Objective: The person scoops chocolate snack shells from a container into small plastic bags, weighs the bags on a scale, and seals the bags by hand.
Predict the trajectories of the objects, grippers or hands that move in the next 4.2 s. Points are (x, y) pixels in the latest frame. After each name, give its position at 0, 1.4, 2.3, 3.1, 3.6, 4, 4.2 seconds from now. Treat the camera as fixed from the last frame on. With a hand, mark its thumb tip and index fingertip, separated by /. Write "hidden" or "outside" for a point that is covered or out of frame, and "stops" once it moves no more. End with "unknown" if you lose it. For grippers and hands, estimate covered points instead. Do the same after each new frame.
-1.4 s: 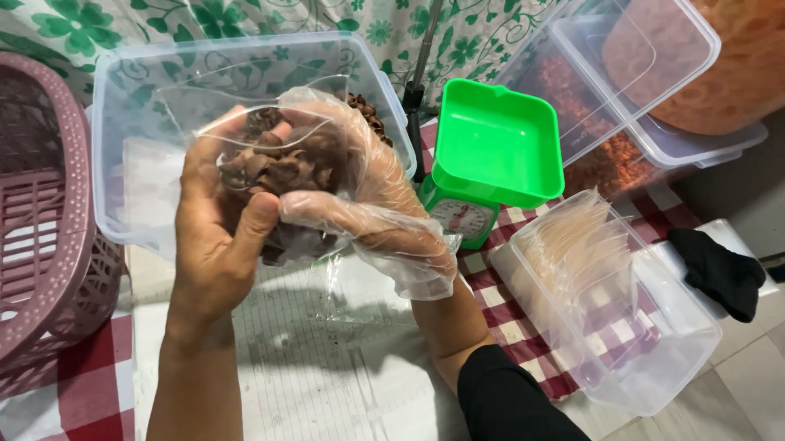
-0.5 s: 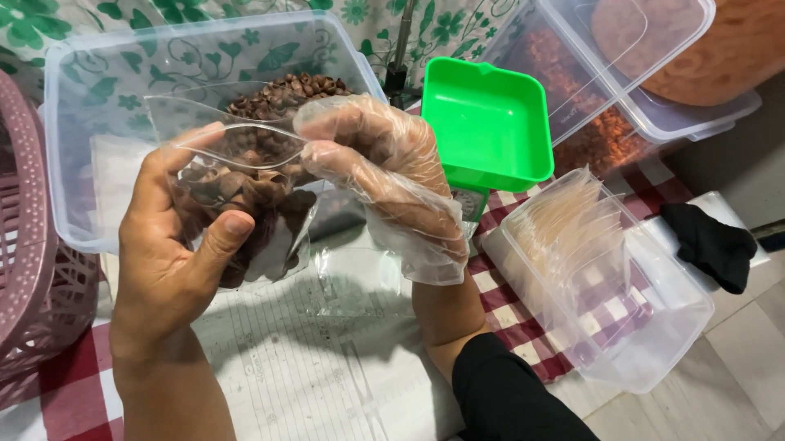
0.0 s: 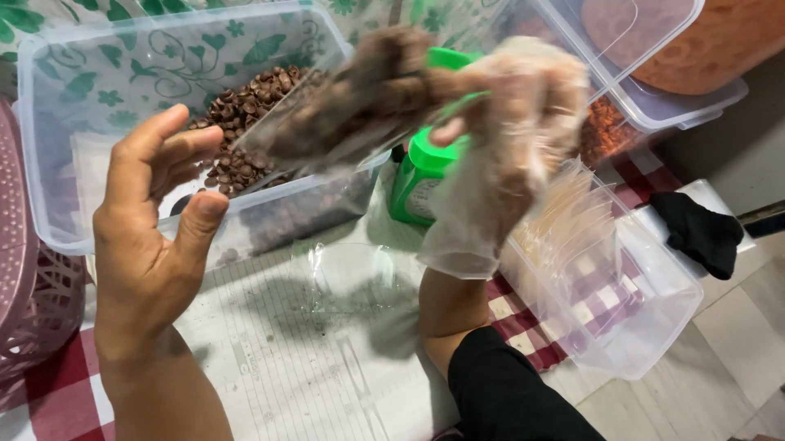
clear zip bag of chocolate shells: (350, 104) (455, 133) (451, 114) (451, 114) (451, 114) (469, 106) (486, 89)
left hand: (219, 194)/(181, 115) (258, 188)/(229, 136) stops
right hand: (520, 66)/(502, 81) (496, 158)/(512, 150) (455, 166)/(464, 143) (487, 125)/(507, 124) (442, 150)/(465, 128) (492, 82)/(486, 93) (541, 73)/(538, 83)

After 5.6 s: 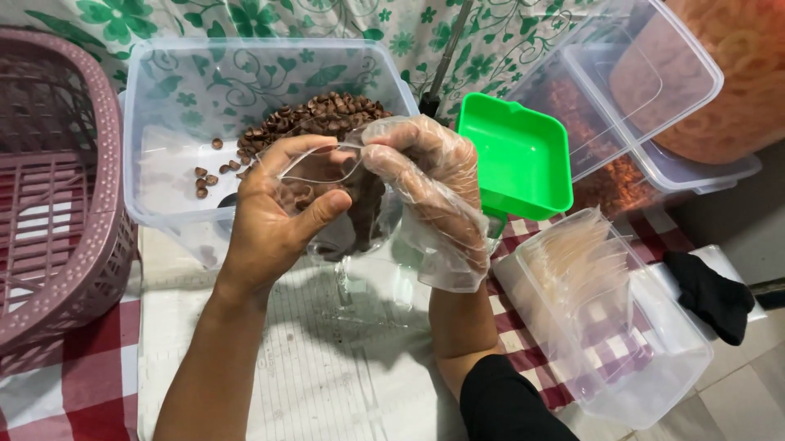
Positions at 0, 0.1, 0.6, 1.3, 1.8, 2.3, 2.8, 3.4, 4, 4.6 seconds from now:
clear zip bag of chocolate shells: (337, 196) (335, 197) (319, 211) (314, 208) (313, 209) (335, 209) (330, 206) (336, 206) (332, 211) (324, 218)
left hand: (347, 194)/(332, 142) (344, 190)/(329, 144) (333, 195)/(332, 173) (322, 181)/(327, 170) (319, 184)/(324, 173) (291, 168)/(300, 174) (284, 163)/(287, 175) (289, 163)/(297, 171) (303, 171)/(306, 178) (335, 207)/(329, 183)
right hand: (370, 151)/(374, 149) (366, 151)/(371, 151) (348, 174)/(348, 177) (367, 168)/(367, 167) (368, 171)/(368, 172) (373, 171)/(376, 175) (367, 171)/(371, 174) (369, 168)/(371, 170) (359, 180)/(355, 171) (357, 181)/(352, 173)

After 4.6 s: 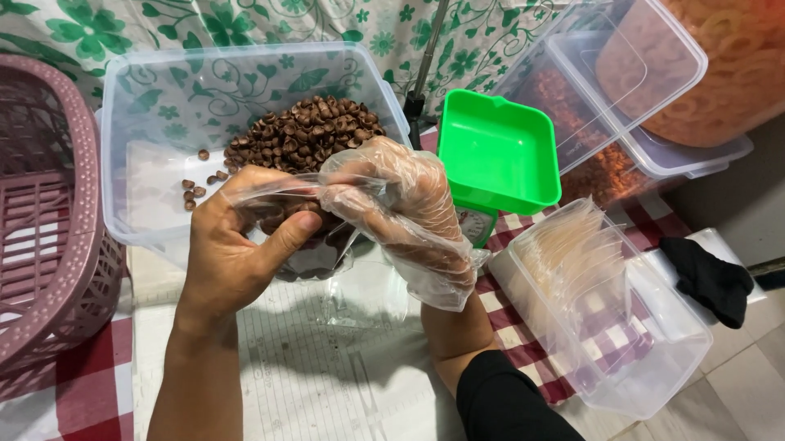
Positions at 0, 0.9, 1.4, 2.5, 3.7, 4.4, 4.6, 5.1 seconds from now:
clear zip bag of chocolate shells: (300, 227) (306, 211) (306, 202) (239, 163) (223, 161) stops
left hand: (313, 215)/(306, 190) (343, 259)/(328, 187) (329, 246)/(311, 171) (273, 211)/(230, 151) (256, 205)/(209, 147) stops
right hand: (329, 188)/(325, 180) (348, 176)/(343, 164) (354, 173)/(344, 164) (321, 186)/(334, 193) (300, 169)/(321, 169) (297, 171)/(314, 168) stops

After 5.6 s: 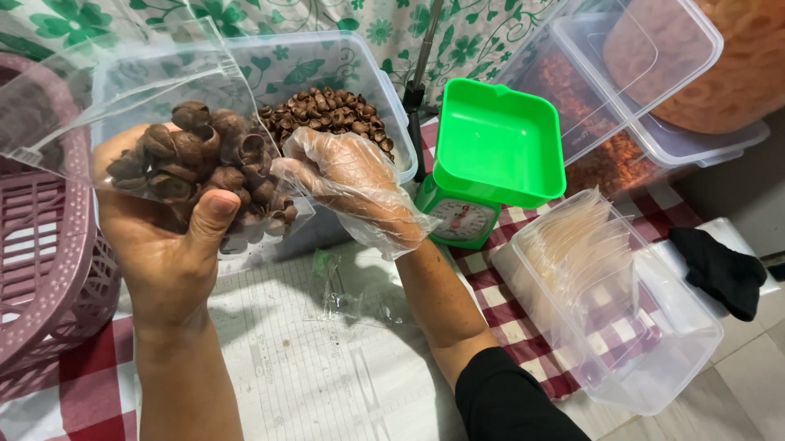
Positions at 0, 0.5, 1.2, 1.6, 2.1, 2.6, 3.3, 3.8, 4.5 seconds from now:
clear zip bag of chocolate shells: (184, 149) (175, 145) (171, 148) (165, 150) (158, 149) (174, 156) (182, 165) (186, 164) (146, 156)
left hand: (227, 193)/(162, 138) (217, 189)/(157, 131) (210, 181)/(152, 141) (203, 185)/(142, 144) (196, 185)/(120, 133) (201, 182)/(114, 124) (186, 188)/(103, 117) (178, 169)/(65, 106) (166, 169)/(49, 119)

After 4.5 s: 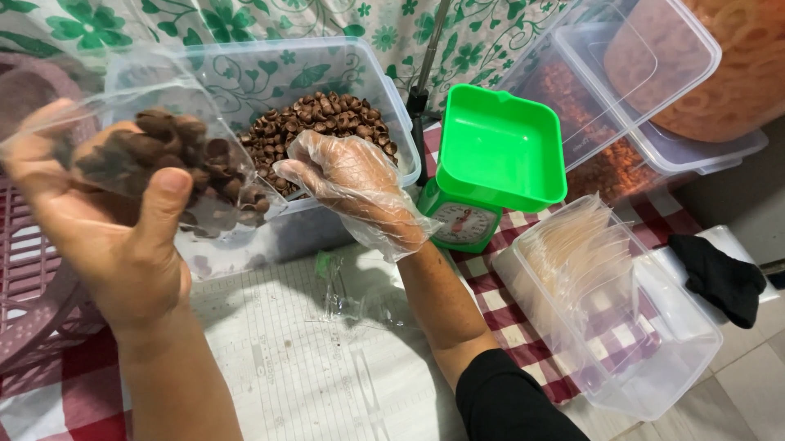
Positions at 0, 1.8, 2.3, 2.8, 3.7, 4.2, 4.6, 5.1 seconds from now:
clear zip bag of chocolate shells: (159, 153) hidden hidden outside outside outside outside outside
right hand: (280, 165)/(307, 168) (272, 162)/(285, 162) (274, 160)/(292, 163) (276, 147)/(286, 134) outside outside outside outside

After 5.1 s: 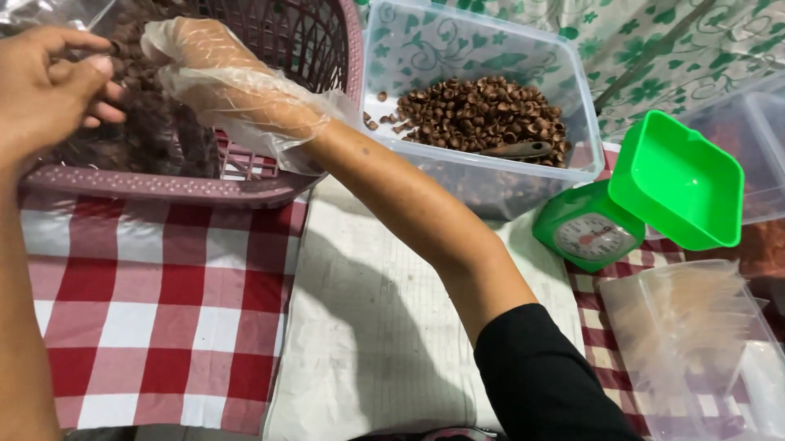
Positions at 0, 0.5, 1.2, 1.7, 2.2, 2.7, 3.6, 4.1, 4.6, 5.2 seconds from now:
clear zip bag of chocolate shells: (157, 129) (123, 148) (137, 117) (148, 121) (178, 128) (166, 119) (190, 105) (190, 105) hidden hidden
left hand: (105, 61)/(109, 46) (127, 69)/(108, 43) (92, 67)/(102, 16) (141, 88)/(99, 18) (180, 156)/(190, 73) (137, 140)/(190, 77) (115, 71)/(97, 32) unknown
right hand: (173, 73)/(165, 72) (117, 127)/(146, 133) (216, 128)/(209, 130) (225, 130)/(224, 140) (239, 133)/(241, 140) (239, 142)/(239, 147) (222, 93)/(222, 96) (423, 98)/(406, 96) (729, 173)/outside (629, 181)/(643, 178)

